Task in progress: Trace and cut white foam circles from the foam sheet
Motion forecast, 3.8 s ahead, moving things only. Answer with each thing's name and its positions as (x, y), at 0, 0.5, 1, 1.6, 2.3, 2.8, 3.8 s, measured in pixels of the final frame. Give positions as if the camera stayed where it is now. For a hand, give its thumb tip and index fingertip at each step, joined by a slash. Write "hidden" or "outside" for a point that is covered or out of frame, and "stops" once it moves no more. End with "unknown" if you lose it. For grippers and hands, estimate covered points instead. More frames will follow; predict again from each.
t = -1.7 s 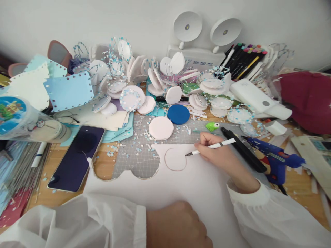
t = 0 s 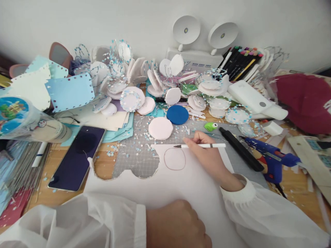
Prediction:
white marker pen: (201, 146) (212, 141) (243, 182) hidden (131, 134) (127, 138) (127, 140)
black utility knife: (242, 149) (242, 149) (242, 149) (242, 149) (235, 144) (232, 143) (228, 191)
left hand: (196, 244)/(191, 243) (203, 212)/(203, 209) (167, 198)/(162, 207) outside (129, 136)/(121, 144) (127, 136)/(120, 138) outside/(197, 221)
right hand: (186, 138)/(198, 147) (198, 131)/(201, 136) (227, 154)/(220, 172) outside (241, 158)/(240, 151) (241, 151)/(240, 149) (241, 212)/(217, 194)

